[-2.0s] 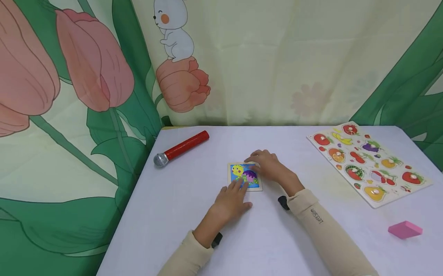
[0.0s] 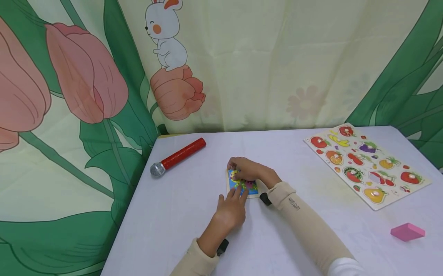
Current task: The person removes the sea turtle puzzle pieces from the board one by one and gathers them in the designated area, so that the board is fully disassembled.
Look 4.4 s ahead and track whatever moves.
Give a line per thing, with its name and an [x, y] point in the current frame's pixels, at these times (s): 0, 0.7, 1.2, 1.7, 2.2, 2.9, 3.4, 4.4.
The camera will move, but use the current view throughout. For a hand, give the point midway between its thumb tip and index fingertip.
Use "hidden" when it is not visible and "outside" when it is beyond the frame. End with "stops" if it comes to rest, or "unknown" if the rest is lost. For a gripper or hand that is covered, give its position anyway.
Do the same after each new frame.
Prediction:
blue corner puzzle piece with yellow turtle head: [233, 174] [266, 163] stops
blue and yellow edge puzzle piece: [242, 174] [242, 174] [242, 174] [240, 175] [241, 173] [275, 160] stops
right hand: [233, 176] [267, 161] [265, 160] [240, 179] [240, 176] [277, 157] [278, 159] [251, 177]

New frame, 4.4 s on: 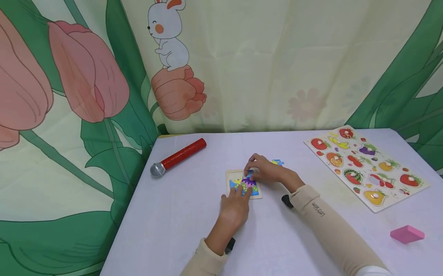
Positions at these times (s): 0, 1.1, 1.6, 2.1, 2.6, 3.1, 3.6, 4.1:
blue corner puzzle piece with purple tip: [250, 175] [289, 161] stops
left hand: [252, 198] [251, 198] [251, 199] [251, 202] [250, 208] stops
right hand: [251, 178] [292, 157] [291, 158] [257, 166] [243, 177] [237, 183] stops

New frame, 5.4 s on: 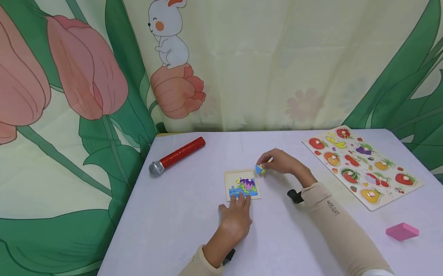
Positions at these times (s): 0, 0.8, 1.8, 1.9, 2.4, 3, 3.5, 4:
yellow, purple and green center puzzle piece: [242, 184] [242, 184] [241, 182] [241, 182] [263, 172] [279, 173] stops
right hand: [262, 168] [267, 172] [243, 182] [243, 181] [266, 169] [283, 170] [282, 171] [276, 170]

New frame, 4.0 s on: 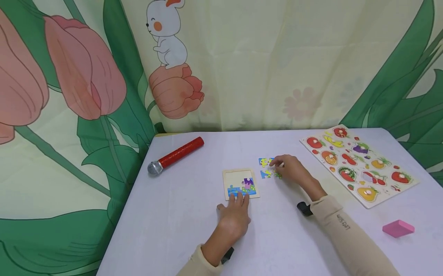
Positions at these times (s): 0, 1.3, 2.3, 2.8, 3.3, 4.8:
purple turtle shell edge puzzle piece: [248, 182] [248, 181] [291, 170] stops
right hand: [274, 169] [253, 180] [295, 169] [292, 170] [289, 169] [247, 187]

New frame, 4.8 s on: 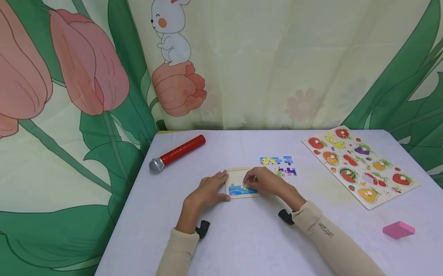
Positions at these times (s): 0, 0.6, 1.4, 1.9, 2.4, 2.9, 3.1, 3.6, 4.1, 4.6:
blue water corner puzzle piece: [234, 191] [234, 190] [234, 188] [269, 185] [270, 186] [270, 187] [270, 187] hidden hidden hidden
right hand: [248, 186] [236, 189] [236, 185] [271, 180] [273, 183] [273, 183] [271, 182] [248, 186] stops

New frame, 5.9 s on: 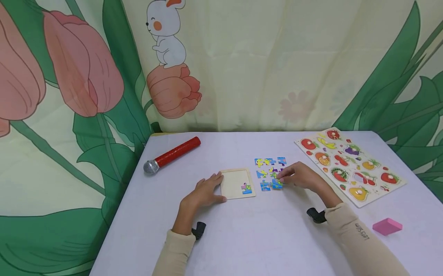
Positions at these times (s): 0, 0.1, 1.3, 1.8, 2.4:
right hand: [282, 181] [282, 182] [269, 185] [250, 188] [251, 184]

